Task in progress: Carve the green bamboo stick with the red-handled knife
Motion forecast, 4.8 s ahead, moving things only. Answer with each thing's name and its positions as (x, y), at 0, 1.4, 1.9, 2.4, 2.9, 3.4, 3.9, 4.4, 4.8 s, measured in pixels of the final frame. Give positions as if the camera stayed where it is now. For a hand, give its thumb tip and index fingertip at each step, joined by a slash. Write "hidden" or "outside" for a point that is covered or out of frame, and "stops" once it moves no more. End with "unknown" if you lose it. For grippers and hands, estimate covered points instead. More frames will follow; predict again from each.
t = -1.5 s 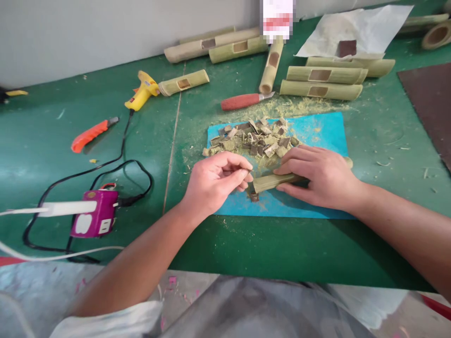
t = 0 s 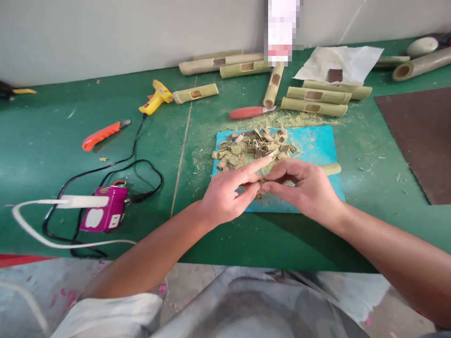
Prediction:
left hand: (255, 183)/(272, 158) (258, 186)/(266, 185) (261, 184)/(263, 186) (261, 185)/(266, 185) (261, 185)/(264, 184) (261, 179)/(259, 186) (264, 184)/(264, 190) (267, 184)/(266, 191) (269, 187)/(269, 192)
right hand: (261, 185)/(268, 187) (272, 187)/(277, 181) (273, 187)/(278, 181) stops

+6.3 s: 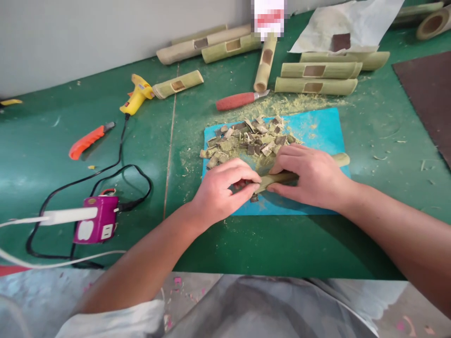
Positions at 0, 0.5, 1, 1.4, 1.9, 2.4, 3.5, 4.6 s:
pale carved bamboo tube: (288, 177) (287, 178) (288, 177) (289, 177) (288, 176) (290, 171) (324, 130) (324, 130)
dark green bamboo stick: (421, 11) (421, 11) (421, 11) (421, 11) (421, 11) (421, 11) (433, 4) outside
red-handled carving knife: (240, 100) (240, 100) (240, 100) (240, 100) (240, 100) (240, 100) (244, 101) (208, 117)
left hand: (258, 184)/(261, 184) (258, 179)/(260, 186) (257, 176)/(260, 184) (262, 186)/(264, 187) (256, 175)/(257, 183) (238, 154)/(243, 146) (229, 109)/(235, 105) (210, 135)/(202, 118)
right hand: (269, 185)/(277, 180) (270, 184)/(278, 179) (269, 186)/(276, 179) (270, 185)/(277, 179) (270, 184)/(277, 179) (276, 179)/(269, 174) (410, 4)/(425, 20) outside

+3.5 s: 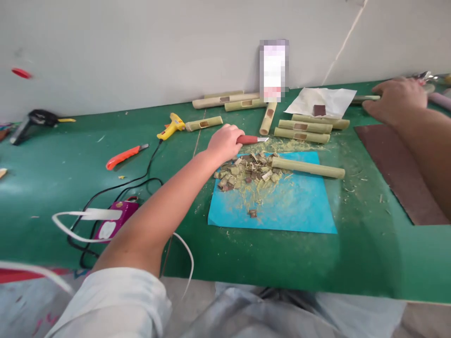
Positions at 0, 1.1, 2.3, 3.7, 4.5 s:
dark green bamboo stick: (368, 100) (409, 47) (269, 216) (269, 209) (269, 215)
red-handled carving knife: (250, 140) (227, 151) (212, 162) (222, 179) (226, 187)
left hand: (238, 144)/(243, 141) (225, 162)/(221, 151) (210, 157)/(212, 156) (230, 176)/(238, 174) (250, 192)/(249, 185)
right hand: (356, 97)/(368, 105) (409, 50)/(433, 71) (279, 218)/(275, 212) (289, 210)/(291, 204) (284, 217)/(284, 211)

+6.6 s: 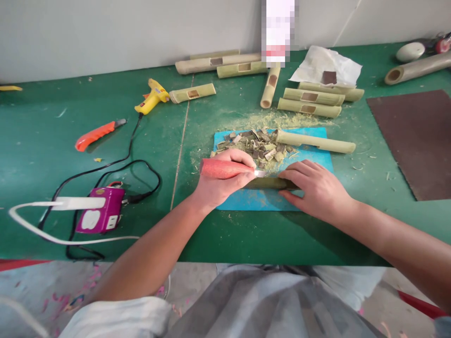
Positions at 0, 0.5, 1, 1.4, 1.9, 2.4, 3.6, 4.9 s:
red-handled carving knife: (231, 169) (235, 168) (236, 152) (232, 151) (232, 151) (233, 157) (241, 153) (247, 154)
left hand: (257, 172)/(253, 169) (260, 178)/(252, 166) (254, 162)/(246, 149) (240, 148)/(248, 151) (254, 159)/(246, 153) (247, 154)/(247, 154) (248, 156)/(235, 141) (270, 162)/(245, 127)

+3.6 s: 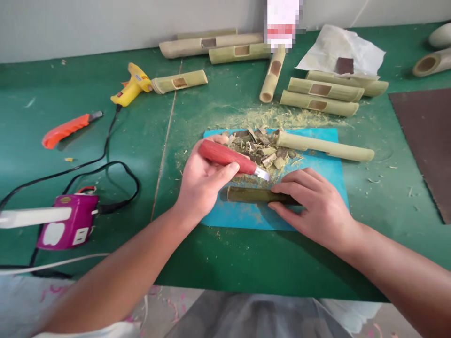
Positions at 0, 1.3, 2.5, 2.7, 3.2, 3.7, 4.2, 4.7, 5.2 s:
dark green bamboo stick: (266, 195) (266, 200) (279, 205) (278, 205) (276, 204) (274, 204) (269, 204) (266, 204) (275, 197)
red-handled carving knife: (233, 160) (238, 165) (234, 186) (235, 185) (230, 184) (224, 189) (211, 193) (216, 189) (231, 205)
left hand: (241, 164)/(225, 144) (267, 176)/(236, 128) (277, 203)/(269, 200) (277, 199)/(271, 200) (276, 191)/(265, 199) (269, 191)/(259, 200) (262, 188)/(248, 197) (256, 203)/(253, 200) (275, 213)/(269, 202)
right hand: (272, 199)/(272, 192) (273, 204)/(274, 199) (277, 209)/(277, 203) (277, 208)/(277, 202) (276, 208)/(277, 203) (276, 208)/(278, 204) (277, 207)/(280, 207) (277, 208)/(275, 200) (280, 198)/(272, 195)

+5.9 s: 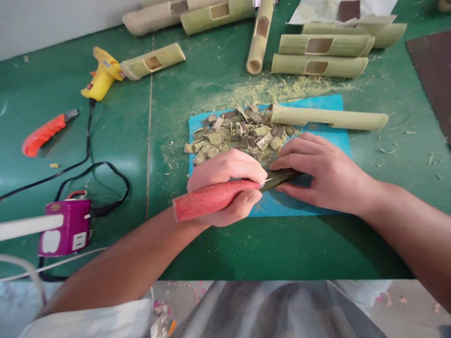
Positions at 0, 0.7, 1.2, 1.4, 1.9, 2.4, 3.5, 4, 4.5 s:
dark green bamboo stick: (274, 178) (275, 179) (273, 178) (273, 179) (274, 179) (271, 179) (272, 178) (266, 177) (254, 179)
red-handled carving knife: (219, 197) (225, 200) (218, 202) (217, 197) (222, 193) (213, 199) (220, 187) (210, 179) (190, 156)
left hand: (272, 198)/(267, 186) (273, 191)/(272, 190) (265, 187)/(267, 189) (263, 186)/(266, 188) (272, 185)/(269, 186) (268, 186)/(260, 194) (272, 192)/(261, 181) (257, 169)/(255, 171) (216, 135)/(231, 155)

